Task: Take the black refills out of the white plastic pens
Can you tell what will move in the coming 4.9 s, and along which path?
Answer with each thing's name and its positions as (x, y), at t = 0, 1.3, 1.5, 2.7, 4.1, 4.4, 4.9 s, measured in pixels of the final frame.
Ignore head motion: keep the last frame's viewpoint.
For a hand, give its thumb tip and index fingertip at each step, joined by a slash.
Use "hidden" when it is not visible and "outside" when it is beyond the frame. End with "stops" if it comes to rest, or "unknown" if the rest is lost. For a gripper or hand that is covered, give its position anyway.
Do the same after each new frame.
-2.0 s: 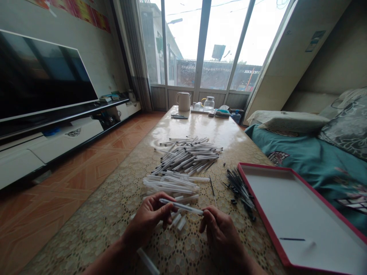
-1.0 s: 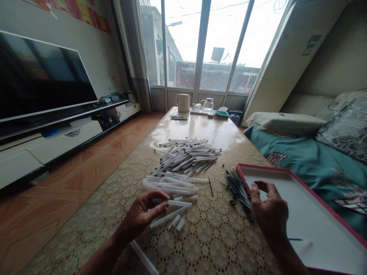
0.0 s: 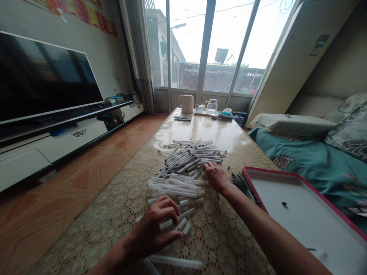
white plastic pen: hidden (192, 232) (194, 242) (196, 221) (190, 212) stops
left hand: (183, 234)/(177, 229) (189, 232)/(186, 232) (191, 242)/(184, 244) (191, 225)/(193, 208) (184, 212)/(181, 214) stops
right hand: (210, 171)/(204, 171) (200, 237)/(205, 256) (198, 242)/(209, 273) (199, 230)/(204, 242) (213, 213)/(213, 224) (213, 212)/(211, 222) (214, 213)/(212, 227)

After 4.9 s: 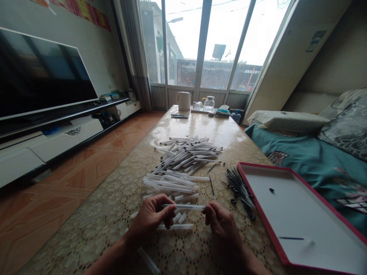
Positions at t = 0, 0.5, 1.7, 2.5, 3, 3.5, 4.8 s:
white plastic pen: (175, 227) (175, 227) (175, 227) (175, 227) (175, 227) (176, 215) hidden
white plastic pen: (185, 206) (185, 205) (176, 196) hidden hidden hidden hidden
black pen refill: hidden hidden (202, 197) (241, 180) hidden hidden hidden
empty white pen barrel: (146, 259) (146, 259) (146, 259) (146, 259) (160, 255) hidden hidden
pile of empty white pen barrels: (170, 187) (170, 187) (170, 187) (170, 187) (170, 193) (170, 195) (164, 203)
left hand: (178, 207)/(175, 209) (177, 207)/(174, 208) (170, 197)/(168, 199) (171, 229)/(182, 214) (159, 222)/(169, 224) (169, 217)/(176, 194) (188, 198)/(185, 173)
right hand: (208, 208)/(206, 221) (208, 209)/(204, 206) (216, 198)/(216, 201) (227, 190)/(227, 188) (222, 194)/(221, 190) (222, 193)/(220, 191) (218, 197)/(214, 197)

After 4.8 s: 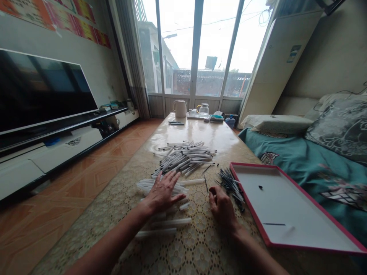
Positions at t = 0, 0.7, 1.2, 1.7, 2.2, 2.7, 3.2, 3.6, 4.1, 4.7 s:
white plastic pen: hidden hidden hidden hidden hidden (192, 177) (191, 204) (190, 223) (211, 201) (191, 205)
left hand: (185, 195)/(181, 174) (178, 151)/(174, 148) (187, 157)/(185, 153) (183, 158)/(184, 153) (173, 183)/(173, 179) (175, 186)/(177, 178) (182, 207)/(182, 209) (188, 226)/(182, 229) (170, 199)/(165, 210) (191, 206)/(191, 203)
right hand: (211, 194)/(208, 194) (197, 162)/(198, 157) (190, 163)/(189, 155) (192, 169)/(190, 160) (181, 178)/(177, 176) (199, 173)/(200, 175) (207, 202)/(206, 207) (193, 224)/(201, 240) (210, 204)/(214, 212) (193, 211)/(193, 217)

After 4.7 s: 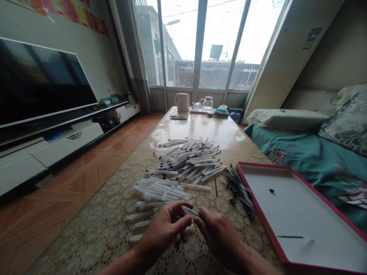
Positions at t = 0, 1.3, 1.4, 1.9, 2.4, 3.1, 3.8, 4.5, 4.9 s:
white plastic pen: (194, 212) (185, 206) (185, 206) (185, 206) (185, 205) (186, 205) (186, 205) (183, 204) (181, 202)
left hand: (194, 215)/(194, 209) (184, 204)/(185, 203) (184, 203)/(185, 203) (184, 203)/(185, 204) (184, 203)/(185, 204) (184, 203)/(185, 203) (184, 203)/(185, 203) (182, 201)/(182, 202) (179, 200)/(179, 200)
right hand: (197, 219)/(197, 225) (206, 207)/(205, 218) (206, 209)/(204, 214) (208, 207)/(206, 220) (207, 208)/(204, 215) (205, 210)/(202, 210) (206, 210)/(202, 209) (208, 208)/(205, 214) (208, 209)/(209, 214)

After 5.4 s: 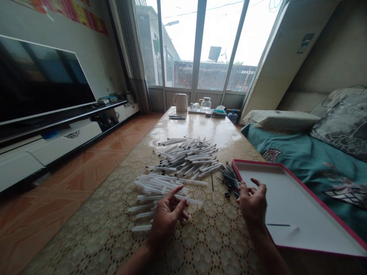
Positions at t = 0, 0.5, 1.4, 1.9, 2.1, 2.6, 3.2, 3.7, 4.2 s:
white plastic pen: hidden hidden (203, 169) (188, 205) (190, 210) (190, 208) (195, 199) (183, 194) (183, 193)
left hand: (189, 199)/(184, 187) (180, 194)/(173, 184) (179, 193)/(176, 189) (188, 199)/(185, 202) (190, 202)/(187, 209) (178, 193)/(179, 204) (187, 202)/(187, 196) (176, 192)/(177, 192) (176, 192)/(176, 192)
right hand: (242, 181)/(252, 179) (234, 185)/(233, 180) (211, 171)/(206, 172) (193, 212)/(191, 213) (195, 211)/(196, 225) (198, 212)/(200, 217) (198, 206)/(195, 212) (207, 196)/(203, 212) (202, 201)/(200, 209)

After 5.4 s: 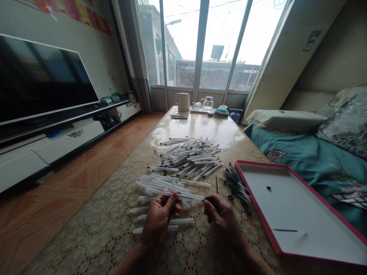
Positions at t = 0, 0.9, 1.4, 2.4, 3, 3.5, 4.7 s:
black pen refill: hidden hidden hidden hidden (204, 199) (237, 181) hidden
left hand: (179, 194)/(179, 194) (179, 194)/(179, 194) (179, 194)/(179, 195) (180, 194)/(180, 195) (177, 193)/(178, 193) (172, 191)/(170, 188) (171, 191)/(170, 188)
right hand: (205, 202)/(203, 205) (206, 201)/(203, 208) (206, 201)/(203, 208) (206, 203)/(201, 206) (205, 204)/(204, 207) (247, 183)/(255, 181) (211, 174)/(206, 176)

